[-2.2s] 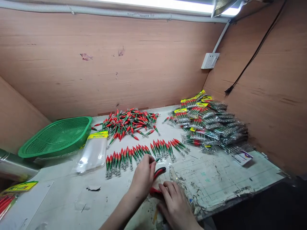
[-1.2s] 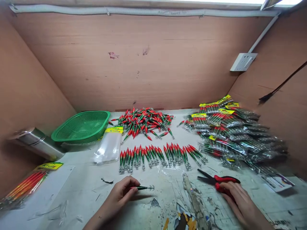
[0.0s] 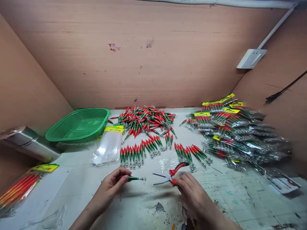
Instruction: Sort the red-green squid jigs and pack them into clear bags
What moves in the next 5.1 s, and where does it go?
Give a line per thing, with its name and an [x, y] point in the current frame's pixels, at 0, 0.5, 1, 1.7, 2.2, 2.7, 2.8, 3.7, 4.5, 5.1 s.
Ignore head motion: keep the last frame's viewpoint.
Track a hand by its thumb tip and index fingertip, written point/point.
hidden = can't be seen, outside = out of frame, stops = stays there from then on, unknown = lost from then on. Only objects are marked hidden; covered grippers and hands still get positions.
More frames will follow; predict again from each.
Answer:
red and black pliers: [171, 176] [196, 167] [201, 170] [206, 174] stops
red-green squid jig: [133, 178] [152, 202] [157, 183] [163, 164] [166, 162] [169, 164] [168, 166] [156, 163] [151, 162] [146, 161]
clear bag with yellow header: [109, 145] [109, 145] [109, 145] [111, 141] [103, 137] [140, 154] [144, 157] [150, 161] [148, 160] [145, 159]
left hand: [129, 175]/[130, 176] [147, 196]/[148, 199] unknown
right hand: [183, 187]/[173, 183] [204, 175]/[199, 174] [209, 180]/[202, 176] [168, 164]/[167, 166] [170, 163]/[169, 163] [175, 171]/[171, 167] [174, 171]/[170, 167] [165, 170]/[161, 168] [168, 172]/[162, 169] [164, 176]/[157, 171]

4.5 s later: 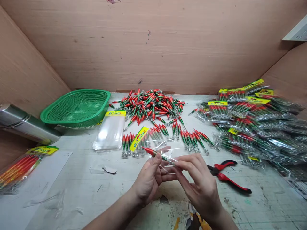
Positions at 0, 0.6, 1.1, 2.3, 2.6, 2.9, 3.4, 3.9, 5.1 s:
red-green squid jig: [157, 155] [151, 154] [149, 155] [153, 155] [150, 154] [153, 156] [152, 156] stops
red-green squid jig: [206, 139] [206, 139] [206, 139] [181, 166] [163, 154] [162, 150] [155, 153] [156, 156] [154, 155]
red-green squid jig: [201, 142] [201, 142] [201, 142] [201, 142] [201, 142] [201, 142] [201, 142] [208, 138] [180, 163]
left hand: [163, 154]/[170, 150] [154, 149]/[163, 147] [153, 149]/[157, 142] [155, 149]/[162, 144] [154, 149]/[161, 144] [156, 151]/[164, 145] [155, 150]/[163, 145] [157, 153]/[162, 146] [155, 150]/[160, 146]
right hand: [178, 168]/[172, 165] [173, 172]/[165, 168] [215, 140]/[213, 145] [185, 170]/[183, 173] [173, 166]/[173, 154] [180, 162]/[174, 161] [216, 145]/[216, 148] [210, 146]/[210, 144] [194, 181]/[192, 172]

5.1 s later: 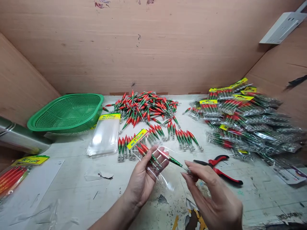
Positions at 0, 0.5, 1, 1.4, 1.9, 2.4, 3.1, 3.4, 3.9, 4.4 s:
red-green squid jig: [173, 160] [160, 158] [156, 152] [154, 151] [154, 153] [148, 151] [150, 155] [152, 158] stops
red-green squid jig: [194, 139] [194, 139] [194, 139] [194, 139] [195, 138] [173, 172] [156, 160] [156, 158] stops
left hand: [151, 151]/[155, 146] [151, 150]/[157, 147] [156, 154]/[155, 146] [152, 152]/[155, 146] [152, 152]/[155, 147] [149, 149]/[151, 145] [154, 151]/[156, 150] [156, 153]/[158, 151] [156, 153]/[159, 151] [156, 153]/[161, 152]
right hand: [189, 177]/[186, 169] [177, 179]/[174, 180] [185, 167]/[179, 165] [203, 150]/[203, 147] [202, 144]/[201, 145] [200, 191]/[194, 182] [177, 177]/[174, 171] [177, 176]/[173, 172] [179, 177]/[175, 178] [176, 176]/[173, 179]

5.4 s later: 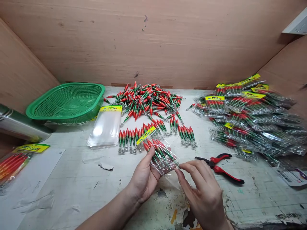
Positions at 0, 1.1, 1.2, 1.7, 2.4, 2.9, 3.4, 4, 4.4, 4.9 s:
red-green squid jig: [166, 151] [167, 150] [164, 149] [160, 150] [161, 151] [162, 151] stops
red-green squid jig: [192, 135] [192, 135] [192, 135] [192, 135] [200, 135] [203, 136] [185, 174] [174, 163] [173, 159] [171, 157]
left hand: [155, 147]/[163, 146] [165, 154]/[168, 152] [164, 153]/[167, 151] [157, 148]/[159, 142] [156, 149]/[161, 145] [158, 149]/[163, 145] [157, 149]/[160, 144] [158, 149]/[163, 144] [160, 150]/[168, 149] [160, 150]/[167, 149]
right hand: [181, 170]/[178, 169] [181, 171]/[176, 167] [176, 187]/[176, 180] [199, 147]/[200, 147] [198, 145]/[196, 141] [206, 143]/[205, 143] [197, 201]/[189, 190] [194, 190]/[185, 182] [192, 181]/[182, 177] [190, 183]/[181, 180]

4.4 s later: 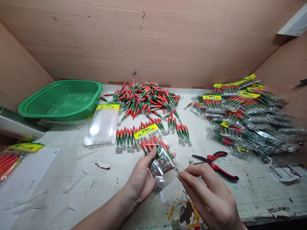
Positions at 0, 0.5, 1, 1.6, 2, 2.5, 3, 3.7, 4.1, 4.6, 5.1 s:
red-green squid jig: [147, 155] [149, 156] [149, 155] [151, 156] [152, 157] [155, 159] [155, 158] [156, 158] [156, 159] [157, 159] [161, 165]
red-green squid jig: [152, 153] [153, 153] [153, 153] [155, 154] [156, 155] [159, 157] [159, 157] [160, 157] [160, 158] [160, 158] [165, 163]
red-green squid jig: [156, 151] [157, 152] [158, 152] [160, 153] [160, 153] [163, 156] [163, 155] [164, 155] [164, 156] [164, 157] [168, 162]
red-green squid jig: [160, 148] [161, 149] [161, 149] [163, 150] [164, 151] [168, 153] [167, 154] [168, 154] [168, 155] [168, 155] [171, 162]
red-green squid jig: [169, 157] [168, 154] [168, 154] [170, 152] [170, 151] [172, 152] [172, 153] [172, 153] [172, 154] [171, 154] [175, 161]
clear bag with yellow header: [155, 151] [156, 152] [157, 153] [159, 153] [159, 154] [163, 156] [163, 157] [163, 157] [163, 158] [163, 158] [167, 163]
left hand: [158, 148]/[165, 147] [158, 148]/[165, 147] [158, 149]/[167, 148] [160, 150]/[169, 150] [162, 152]/[170, 152] [170, 159]/[174, 158] [170, 159]/[176, 159] [170, 160]/[176, 160] [170, 160]/[176, 161] [171, 161]/[174, 159] [176, 177]/[174, 176]
right hand: [189, 178]/[179, 175] [186, 180]/[178, 178] [187, 180]/[178, 177] [188, 177]/[180, 172] [189, 175]/[180, 171] [182, 175]/[178, 173] [179, 178]/[179, 175] [183, 176]/[176, 174] [177, 180]/[176, 175] [179, 175]/[175, 177] [178, 179]/[180, 188]

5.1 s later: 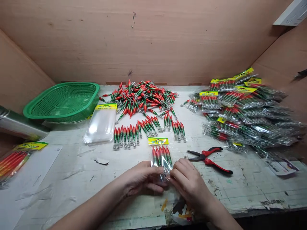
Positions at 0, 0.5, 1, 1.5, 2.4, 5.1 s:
left hand: [168, 171]/[167, 171] [160, 185]/[149, 170] [159, 186]/[149, 170] [147, 188]/[156, 177] [153, 172]/[154, 179] unknown
right hand: [170, 173]/[172, 181] [169, 192]/[168, 196] [171, 199]/[174, 207] [225, 184]/[218, 174] [178, 173]/[176, 178] [199, 149]/[197, 150]

